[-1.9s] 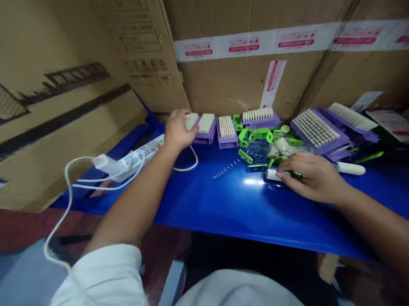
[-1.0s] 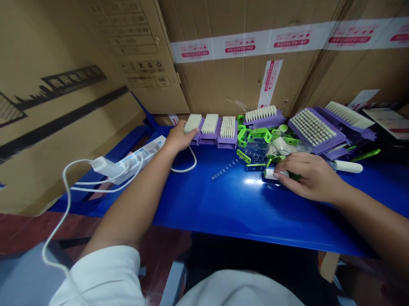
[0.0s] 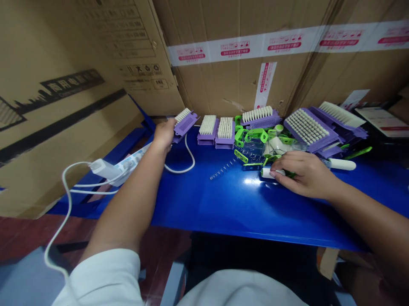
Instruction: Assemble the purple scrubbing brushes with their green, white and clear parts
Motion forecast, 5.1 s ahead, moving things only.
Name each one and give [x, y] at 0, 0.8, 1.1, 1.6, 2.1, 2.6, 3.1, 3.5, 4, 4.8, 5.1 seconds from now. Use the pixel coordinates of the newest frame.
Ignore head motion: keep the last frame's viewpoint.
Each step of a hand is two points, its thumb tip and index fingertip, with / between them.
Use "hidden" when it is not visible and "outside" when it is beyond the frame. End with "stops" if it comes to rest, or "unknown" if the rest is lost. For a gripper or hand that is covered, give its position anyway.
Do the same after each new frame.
purple brush head with white bristles: [184, 123] [197, 100] [210, 120] [218, 128] [219, 130] [220, 131] [220, 132] [220, 132] [220, 132] [225, 135] [231, 138]
green U-shaped end cap: [256, 135] [256, 135] [256, 135] [256, 135] [259, 133] [258, 138] [254, 132] [260, 126] [279, 132] [261, 159] [263, 166]
left hand: [176, 120]/[180, 126] [183, 92]/[200, 97] [202, 112]/[212, 112] [213, 125]/[222, 120] [217, 128]/[223, 123] [218, 129]/[223, 126] [218, 129]/[223, 126] [218, 129]/[223, 127] [219, 128]/[223, 128] [223, 132]/[227, 123] [229, 137]/[233, 135]
right hand: [272, 171]/[271, 176] [274, 146]/[271, 143] [262, 140]/[256, 125] [262, 142]/[255, 134] [266, 137]/[262, 131] [261, 143]/[254, 131] [260, 142]/[259, 142] [263, 135]/[263, 136] [274, 138]/[283, 143] [254, 172]/[263, 145] [251, 174]/[258, 147]

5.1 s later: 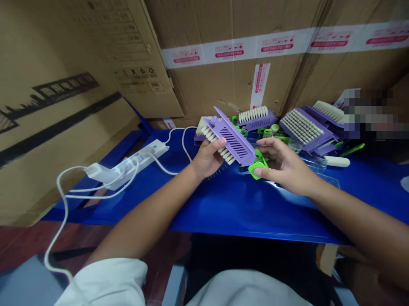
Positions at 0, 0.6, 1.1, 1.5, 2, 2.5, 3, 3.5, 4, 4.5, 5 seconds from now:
purple brush head with white bristles: [228, 139] [235, 146] [237, 144] [237, 141] [215, 128] [235, 142] [245, 149] [245, 155] [245, 155] [246, 159] [246, 165]
green U-shaped end cap: [258, 165] [257, 169] [262, 164] [264, 159] [272, 147] [284, 140] [279, 150] [273, 156] [273, 156] [272, 159] [272, 166]
left hand: [225, 137]/[229, 135] [239, 149]/[241, 141] [241, 153]/[241, 140] [242, 151]/[243, 130] [215, 130]/[221, 122] [236, 159]/[230, 125] [241, 171]/[244, 135] [237, 173]/[250, 141] [237, 174]/[250, 141] [243, 176]/[250, 141] [241, 174]/[254, 149]
right hand: [248, 173]/[255, 147] [248, 171]/[252, 146] [248, 174]/[254, 144] [247, 174]/[255, 144] [257, 164]/[265, 136] [264, 162]/[278, 122] [258, 174]/[267, 130] [257, 177]/[258, 138] [258, 177]/[258, 140] [258, 178]/[256, 143] [262, 184]/[253, 149]

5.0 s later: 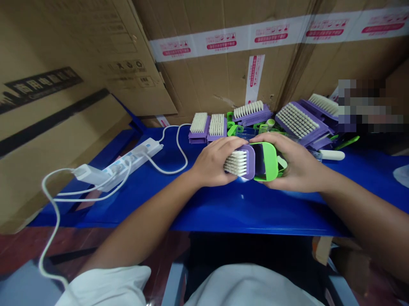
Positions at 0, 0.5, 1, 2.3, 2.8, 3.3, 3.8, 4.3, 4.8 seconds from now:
purple brush head with white bristles: [242, 162] [240, 161] [240, 163] [248, 170] [237, 151] [240, 161] [241, 160] [244, 163] [242, 159]
green U-shaped end cap: [268, 162] [271, 165] [265, 162] [261, 154] [301, 156] [264, 160] [268, 155] [266, 159] [265, 153]
left hand: [237, 171]/[249, 144] [242, 171]/[247, 141] [239, 169]/[247, 143] [237, 166]/[252, 154] [240, 168]/[236, 132] [233, 163]/[247, 141] [243, 178]/[246, 143] [241, 177]/[246, 147] [239, 173]/[245, 140]
right hand: [258, 181]/[248, 145] [255, 184]/[253, 144] [256, 179]/[250, 145] [253, 174]/[245, 145] [266, 187]/[287, 130] [254, 177]/[249, 143] [257, 179]/[250, 141] [261, 181]/[247, 151] [257, 178]/[246, 137]

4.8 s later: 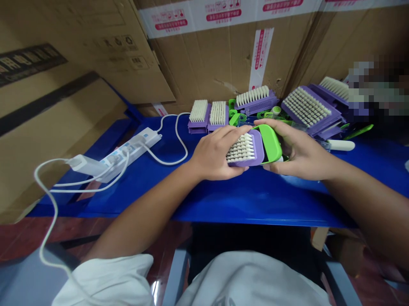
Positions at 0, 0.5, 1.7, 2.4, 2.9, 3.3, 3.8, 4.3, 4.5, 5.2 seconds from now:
purple brush head with white bristles: [245, 149] [244, 148] [248, 150] [247, 151] [248, 154] [248, 154] [249, 155] [248, 154] [248, 153] [251, 128]
left hand: [241, 164]/[249, 128] [241, 165]/[247, 129] [243, 166]/[252, 131] [243, 163]/[252, 133] [242, 162]/[253, 132] [243, 162]/[254, 133] [244, 162]/[255, 134] [242, 160]/[253, 134] [242, 159]/[253, 133] [244, 152]/[230, 112]
right hand: [261, 168]/[251, 125] [259, 172]/[247, 132] [258, 171]/[248, 135] [259, 170]/[247, 135] [256, 173]/[245, 135] [258, 169]/[247, 133] [257, 172]/[245, 136] [257, 169]/[245, 135] [258, 167]/[246, 133] [261, 154]/[263, 118]

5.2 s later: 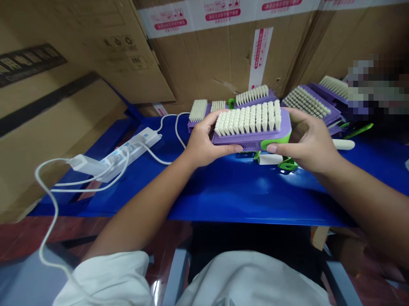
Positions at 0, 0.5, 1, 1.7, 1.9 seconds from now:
purple brush head with white bristles: [251, 128] [238, 128] [260, 152] [283, 134] [283, 134]
green U-shaped end cap: [276, 142] [259, 154] [257, 184] [261, 170] [261, 170]
left hand: [243, 151]/[229, 111] [243, 142]/[218, 87] [247, 157]/[238, 114] [223, 147]/[228, 138] [224, 150]/[228, 137]
right hand: [260, 153]/[263, 117] [269, 154]/[251, 127] [253, 180]/[252, 134] [259, 168]/[272, 119] [260, 169]/[273, 116]

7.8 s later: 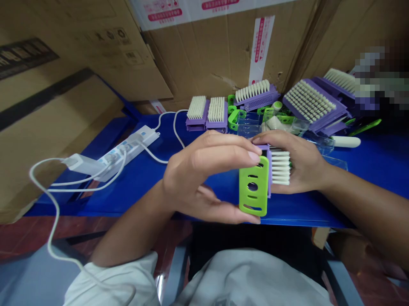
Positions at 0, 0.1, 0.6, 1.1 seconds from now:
purple brush head with white bristles: [272, 167] [273, 168] [279, 174] [289, 179]
green slotted plate: [254, 185] [254, 183] [260, 188] [272, 195]
left hand: [256, 224]/[262, 168] [260, 223]/[263, 166] [269, 219]/[269, 172] [272, 234]/[278, 172]
right hand: [255, 188]/[249, 146] [255, 189]/[250, 147] [257, 194]/[253, 154] [267, 199]/[253, 160]

